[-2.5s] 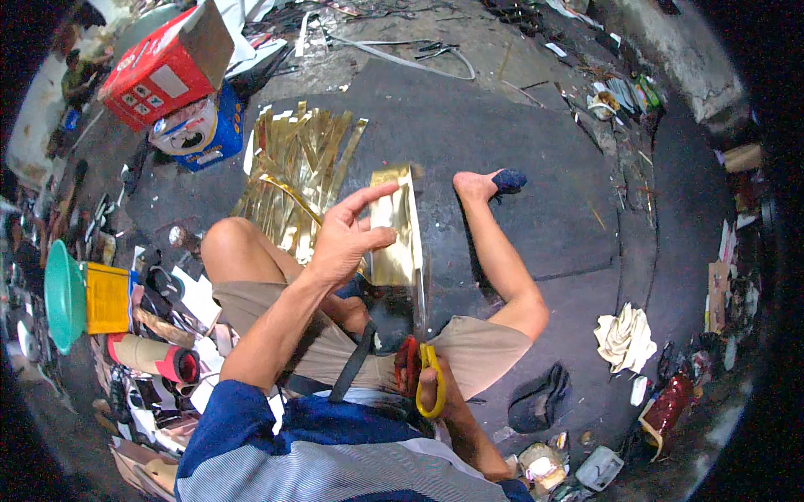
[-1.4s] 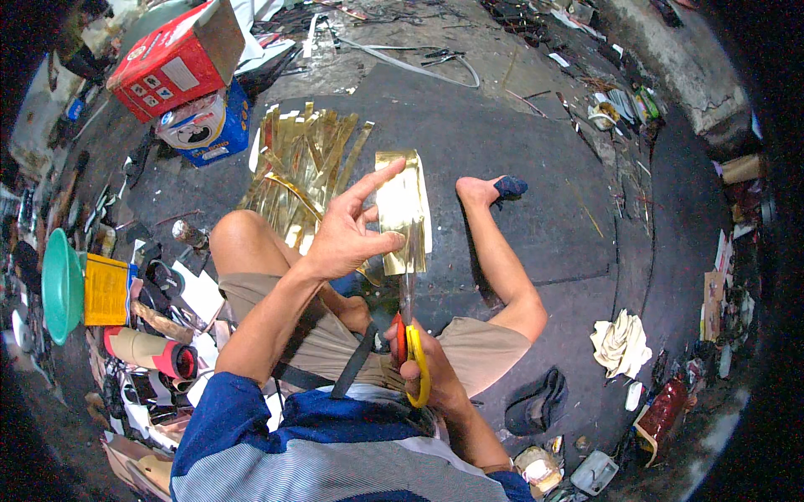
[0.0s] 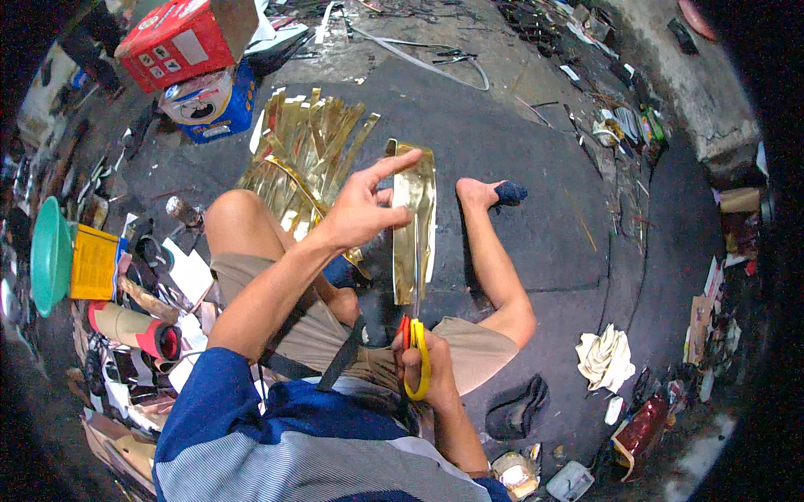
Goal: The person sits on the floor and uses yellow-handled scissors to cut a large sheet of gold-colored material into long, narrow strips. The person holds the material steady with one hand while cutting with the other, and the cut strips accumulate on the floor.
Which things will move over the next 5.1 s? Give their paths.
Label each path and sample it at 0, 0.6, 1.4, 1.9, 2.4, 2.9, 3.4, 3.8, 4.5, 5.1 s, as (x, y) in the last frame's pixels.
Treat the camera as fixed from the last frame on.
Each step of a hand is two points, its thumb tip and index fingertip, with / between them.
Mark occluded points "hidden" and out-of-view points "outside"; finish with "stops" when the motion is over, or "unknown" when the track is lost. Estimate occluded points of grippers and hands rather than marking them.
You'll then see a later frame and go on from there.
wide gold foil piece: (413, 223) (425, 235) (433, 234) (423, 231) (431, 228) (429, 231) (427, 234) (431, 231) (421, 244) (432, 275)
left hand: (408, 218)/(418, 155) (419, 256)/(435, 189) (425, 263)/(443, 198) (422, 226)/(435, 164) (425, 260)/(442, 191) (427, 243)/(447, 176) (425, 261)/(439, 194) (430, 244)/(445, 175) (415, 221)/(427, 167) (420, 252)/(433, 196)
right hand: (407, 351)/(397, 347) (414, 347)/(403, 343) (413, 353)/(404, 332) (397, 358)/(398, 346) (417, 351)/(406, 344) (398, 357)/(403, 335) (401, 344)/(402, 342) (409, 356)/(399, 327) (401, 348)/(399, 339) (417, 326)/(401, 325)

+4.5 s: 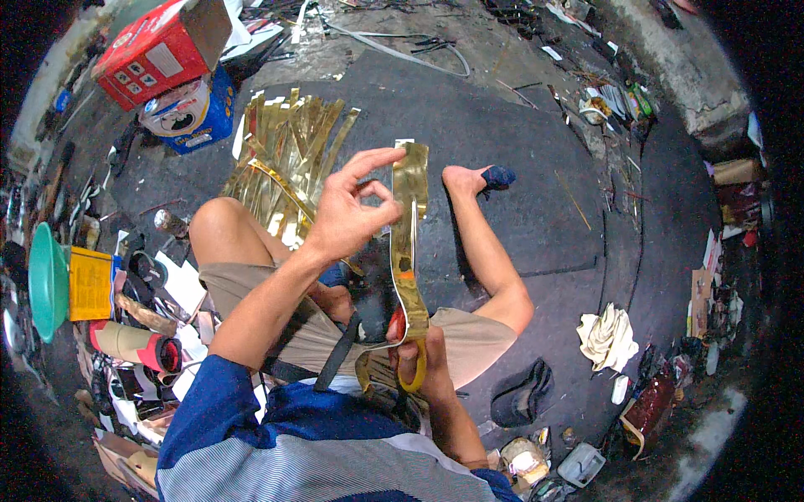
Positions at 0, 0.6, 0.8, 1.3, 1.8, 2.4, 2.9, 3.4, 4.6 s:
yellow-handled scissors: (410, 324) (410, 330) (410, 330) (417, 334) (447, 306) (512, 344) (524, 386) (468, 401) hidden
wide gold foil piece: (407, 238) (420, 269) (420, 269) (420, 284) (313, 114) hidden hidden hidden hidden
thin gold foil offcut: hidden hidden hidden hidden (422, 226) (422, 226) (422, 226) (384, 166) (420, 41)
left hand: (399, 215)/(407, 160) (406, 247)/(416, 189) (407, 248)/(416, 190) (407, 269)/(417, 216) (274, 12)/outside (297, 226)/(301, 210) (326, 227)/(335, 214) (349, 229)/(350, 217) (392, 64)/(349, 41)
right hand: (394, 345)/(393, 336) (409, 322)/(394, 321) (397, 328)/(393, 326) (404, 323)/(404, 313) (441, 314)/(430, 330) (528, 332)/(507, 336) (521, 371)/(518, 387) (476, 372)/(469, 386) (480, 355)/(479, 368)

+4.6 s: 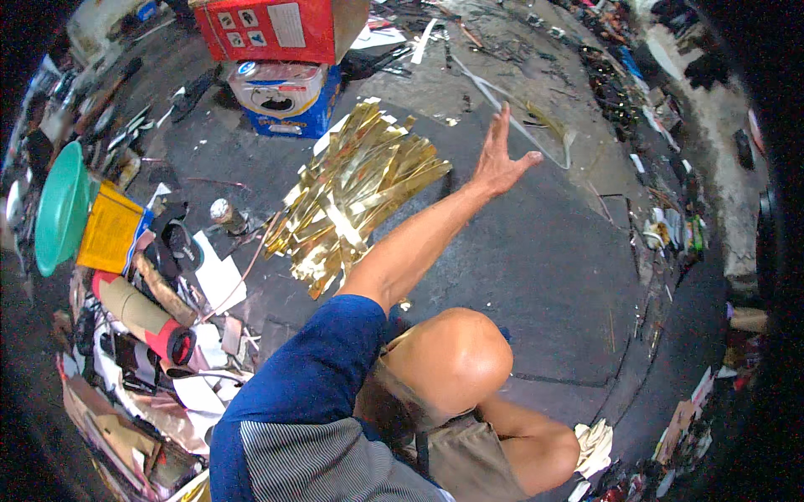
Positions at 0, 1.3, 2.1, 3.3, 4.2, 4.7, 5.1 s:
thin gold foil offcut: (543, 119) (481, 80) (481, 80) (481, 80) hidden hidden hidden
pile of gold foil strips: (352, 195) (372, 195) (404, 241) (491, 281) stops
single gold foil strip: hidden hidden (364, 163) (485, 205) (487, 216) stops
bunch of white-backed gold strips: hidden hidden hidden hidden hidden (450, 220) (323, 266)
bunch of white-backed gold strips: hidden hidden hidden hidden hidden (527, 266) (537, 358)
left hand: (534, 155)/(503, 108) (362, 193)/(331, 171) (442, 249)/(435, 229) (461, 187)/(452, 182) (474, 255)/(462, 259) (402, 198)/(410, 200) (342, 170)/(324, 173)
right hand: (486, 437)/(480, 447) (475, 313)/(480, 311) (481, 302)/(485, 302) (528, 230)/(536, 239) (494, 259)/(491, 262) (561, 292)/(555, 280) (552, 324)/(552, 327)

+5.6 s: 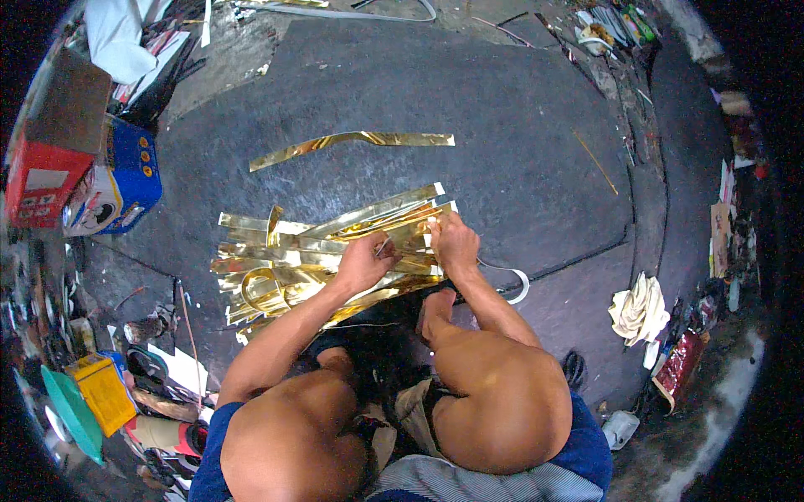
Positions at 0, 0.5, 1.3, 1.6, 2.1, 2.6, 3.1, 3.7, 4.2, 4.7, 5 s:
bunch of white-backed gold strips: (270, 286) (227, 284) (180, 281) (209, 272) (287, 247) (210, 239) (265, 254) (289, 231) (238, 219) (302, 247) (302, 240)
bunch of white-backed gold strips: (513, 276) (503, 274) (541, 260) (517, 285) (436, 266) (524, 248) (492, 283) (490, 250) (497, 291) (474, 275) (475, 271)
left hand: (397, 253)/(387, 251) (406, 248)/(395, 251) (132, 274)/(137, 272) (258, 232)/(243, 226) (415, 248)/(401, 255) (138, 257)/(145, 252) (369, 264)/(356, 263) (231, 227)/(241, 224) (278, 241)/(261, 230) (403, 273)/(389, 275) (401, 278)/(392, 275)
right hand: (428, 226)/(440, 227) (425, 225)/(431, 222) (600, 222)/(593, 220) (432, 241)/(439, 228) (411, 234)/(410, 238) (601, 234)/(594, 231) (437, 264)/(446, 271) (543, 218)/(532, 208) (415, 273)/(421, 270) (404, 276)/(397, 273) (409, 279)/(401, 274)

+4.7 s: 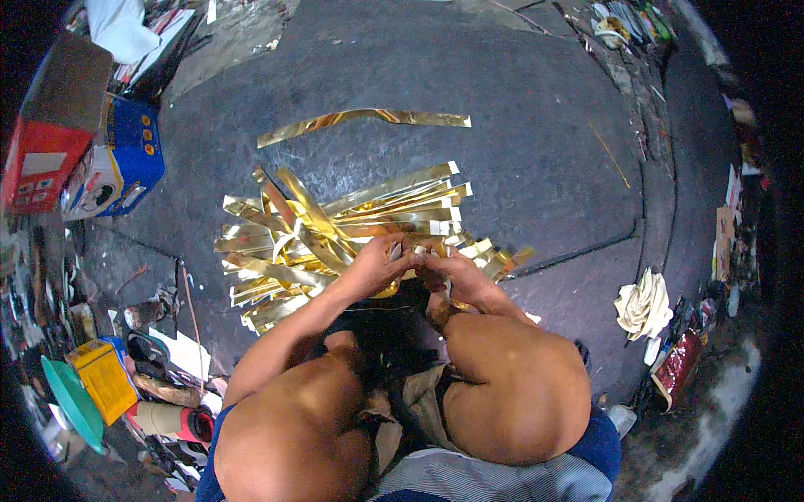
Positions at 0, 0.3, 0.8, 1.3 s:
bunch of white-backed gold strips: (314, 226) (315, 219) (202, 239) (272, 190)
bunch of white-backed gold strips: (490, 260) (494, 257) (522, 234) (501, 240)
left hand: (419, 256)/(404, 257) (419, 261)/(409, 257) (124, 263)/(130, 256) (369, 210)/(358, 200)
right hand: (419, 258)/(411, 255) (426, 262)/(418, 257) (610, 194)/(600, 194) (459, 179)/(457, 167)

